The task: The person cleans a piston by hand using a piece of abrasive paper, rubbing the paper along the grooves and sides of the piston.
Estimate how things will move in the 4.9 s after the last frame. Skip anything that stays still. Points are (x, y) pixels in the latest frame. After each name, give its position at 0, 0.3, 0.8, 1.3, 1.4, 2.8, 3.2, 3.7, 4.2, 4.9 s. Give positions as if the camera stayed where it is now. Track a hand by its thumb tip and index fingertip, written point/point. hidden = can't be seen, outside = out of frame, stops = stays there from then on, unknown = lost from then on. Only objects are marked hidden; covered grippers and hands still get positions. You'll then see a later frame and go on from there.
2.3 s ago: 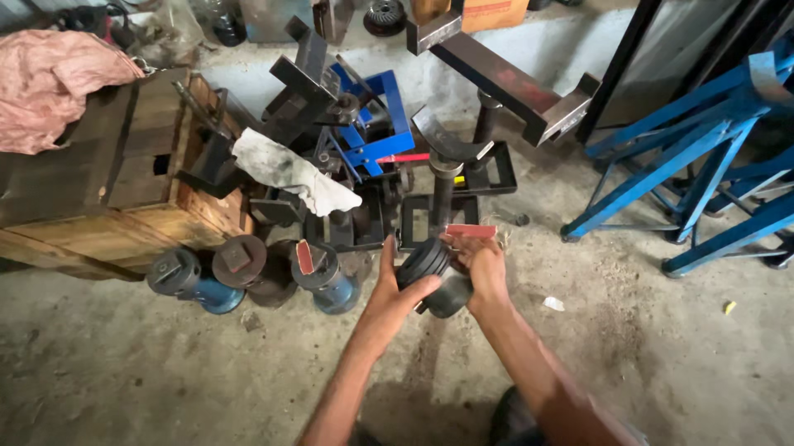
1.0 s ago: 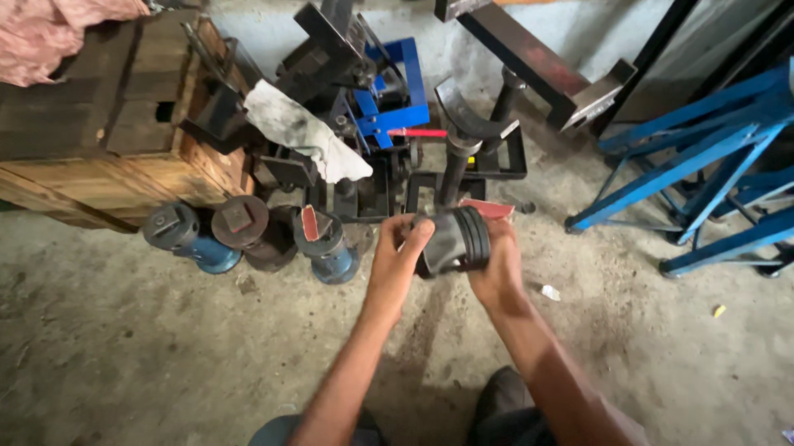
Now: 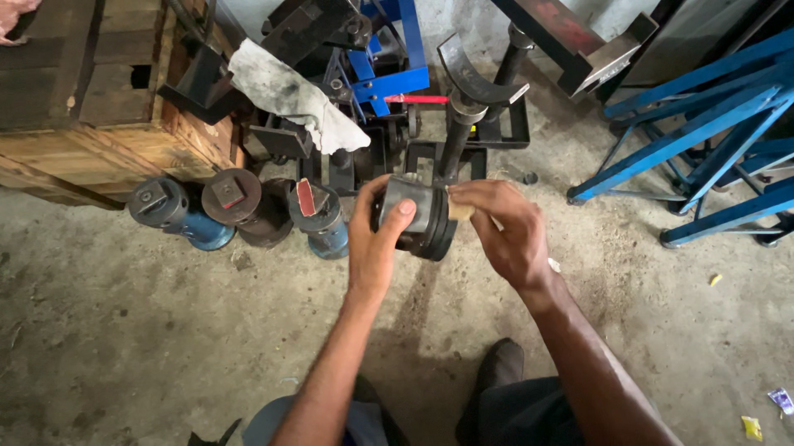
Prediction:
grey metal piston: (416, 218) (407, 217) (414, 219) (406, 217) (414, 218) (408, 215) (413, 215) (417, 201) (408, 228) (396, 232)
red abrasive paper with tan backing: (460, 209) (451, 228) (457, 213) (448, 230) (452, 209) (448, 207) (463, 201) (471, 182) (482, 202) (442, 243)
left hand: (406, 205)/(395, 182) (396, 203)/(391, 180) (405, 208)/(389, 179) (408, 205)/(385, 180) (410, 208)/(388, 179) (400, 205)/(386, 177) (395, 212)/(392, 174) (380, 195)/(377, 168) (349, 200)/(397, 170) (349, 204)/(378, 167)
right hand: (474, 207)/(457, 199) (468, 225)/(448, 219) (474, 211)/(450, 192) (469, 231)/(442, 215) (466, 212)/(439, 197) (458, 208)/(449, 194) (472, 208)/(456, 192) (476, 196)/(464, 186) (491, 208)/(488, 195) (456, 236)/(445, 229)

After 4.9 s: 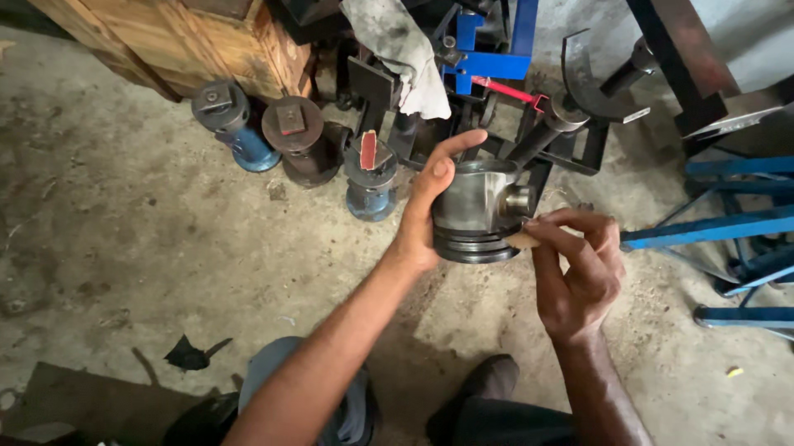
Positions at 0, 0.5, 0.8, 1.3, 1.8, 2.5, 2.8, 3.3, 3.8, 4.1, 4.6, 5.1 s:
grey metal piston: (478, 211) (485, 204) (481, 200) (483, 205) (476, 207) (467, 190) (465, 194) (469, 200) (497, 216) (494, 215) (492, 216) (513, 228)
red abrasive paper with tan backing: (522, 238) (528, 229) (521, 229) (528, 227) (528, 210) (510, 202) (504, 211) (517, 204) (591, 198) (533, 231) (524, 242) (626, 207)
left hand: (444, 166)/(479, 136) (458, 165)/(475, 134) (465, 165)/(471, 133) (462, 172)/(469, 143) (451, 163)/(466, 145) (433, 156)/(435, 127) (428, 164)/(435, 134) (429, 161)/(445, 139) (466, 184)/(478, 143) (479, 191)/(480, 145) (476, 185)/(477, 149) (478, 182)/(502, 152)
right hand: (538, 235)/(534, 225) (543, 229)/(538, 221) (532, 230)/(529, 225) (540, 222)/(531, 219) (545, 210)/(537, 211) (521, 232)/(516, 212) (516, 244)/(505, 217) (535, 234)/(523, 203) (601, 214)/(605, 208) (539, 245)/(543, 211) (534, 247)/(532, 219) (610, 228)/(608, 209)

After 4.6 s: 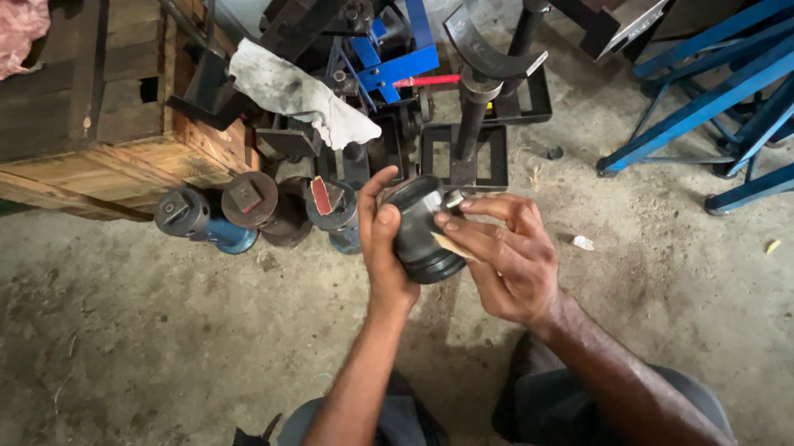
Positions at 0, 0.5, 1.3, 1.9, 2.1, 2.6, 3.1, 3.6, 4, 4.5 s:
grey metal piston: (423, 229) (443, 234) (444, 235) (446, 235) (454, 237) (486, 250) (495, 255) (456, 235) (403, 219) (402, 217)
red abrasive paper with tan backing: (453, 245) (532, 175) (487, 180) (488, 181) (509, 167) (519, 170) (530, 169) (511, 162) (454, 202) (446, 206)
left hand: (389, 212)/(391, 173) (386, 210)/(410, 168) (420, 210)/(415, 175) (428, 215)/(417, 178) (454, 222)/(426, 178) (529, 298)/(471, 205) (535, 304)/(483, 217) (467, 235)/(404, 177) (344, 205)/(369, 181) (351, 201)/(370, 188)
right hand: (468, 243)/(447, 224) (528, 200)/(518, 183) (467, 217)/(472, 174) (477, 209)/(475, 174) (507, 177)/(494, 167) (516, 184)/(499, 184) (528, 182)/(507, 181) (511, 176)/(501, 170) (470, 215)/(453, 201) (457, 216)/(444, 204)

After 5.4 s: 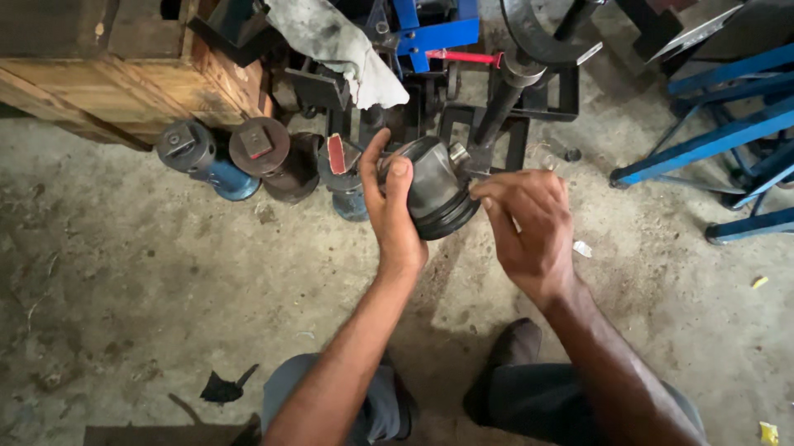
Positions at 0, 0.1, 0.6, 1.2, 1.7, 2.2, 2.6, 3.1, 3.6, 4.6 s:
red abrasive paper with tan backing: (476, 188) (479, 193) (478, 183) (455, 193) (474, 175) (464, 178) (470, 179) (496, 168) (456, 187) (463, 183)
left hand: (398, 164)/(384, 134) (399, 164)/(386, 135) (363, 159)/(398, 135) (357, 156)/(402, 131) (370, 152)/(392, 130) (371, 154)/(393, 141) (368, 152)/(388, 141) (368, 151)/(389, 142) (375, 155)/(388, 149) (380, 151)/(389, 146)
right hand: (489, 197)/(481, 195) (486, 191)/(474, 196) (490, 192)/(483, 186) (478, 217)/(457, 203) (491, 193)/(473, 181) (483, 193)/(462, 184) (491, 190)/(469, 181) (503, 171)/(495, 162) (468, 202)/(453, 189) (471, 200)/(457, 185)

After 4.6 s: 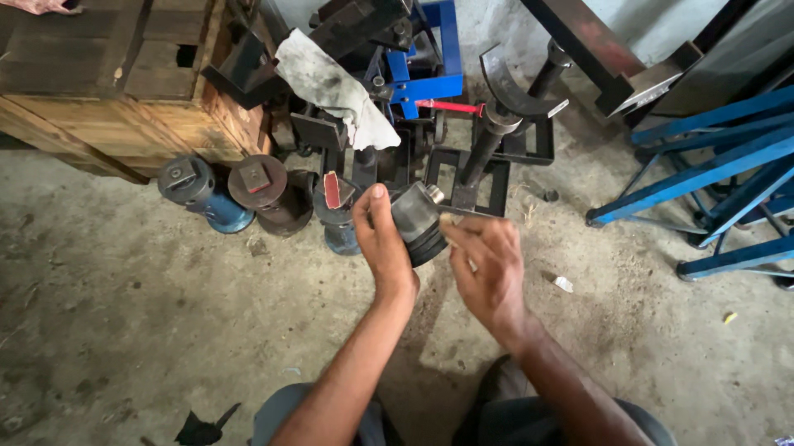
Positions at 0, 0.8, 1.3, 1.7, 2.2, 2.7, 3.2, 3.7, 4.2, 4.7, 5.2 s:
left hand: (373, 192)/(381, 189) (372, 189)/(387, 187) (372, 187)/(389, 178) (358, 190)/(392, 180) (360, 190)/(398, 176) (355, 194)/(391, 178) (361, 191)/(396, 180) (365, 191)/(404, 184) (363, 190)/(402, 178) (358, 196)/(384, 173) (368, 198)/(383, 173)
right hand: (455, 237)/(443, 223) (465, 235)/(451, 220) (468, 235)/(453, 223) (471, 239)/(455, 224) (472, 232)/(457, 224) (466, 238)/(449, 230) (470, 237)/(451, 228) (463, 243)/(448, 239) (471, 235)/(453, 228) (474, 233)/(460, 219) (472, 235)/(457, 221)

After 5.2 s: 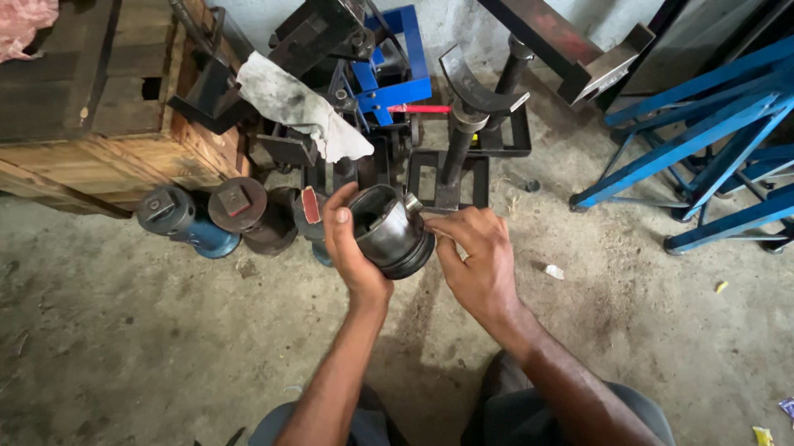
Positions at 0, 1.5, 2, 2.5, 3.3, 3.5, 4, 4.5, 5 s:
red abrasive paper with tan backing: (429, 217) (451, 218) (455, 221) (420, 230) (426, 232) (426, 235) (447, 233) (449, 220) (422, 242)
left hand: (338, 211)/(353, 185) (322, 208)/(369, 187) (328, 216)/(366, 203) (324, 219)/(361, 209) (325, 221)/(359, 210) (327, 221)/(361, 211) (327, 217)/(359, 210) (334, 217)/(364, 211) (334, 215)/(368, 211)
right hand: (447, 235)/(431, 224) (457, 226)/(448, 218) (461, 234)/(453, 228) (441, 243)/(423, 232) (435, 238)/(423, 235) (434, 241)/(421, 236) (440, 235)/(448, 222) (461, 224)/(460, 219) (420, 261)/(426, 234)

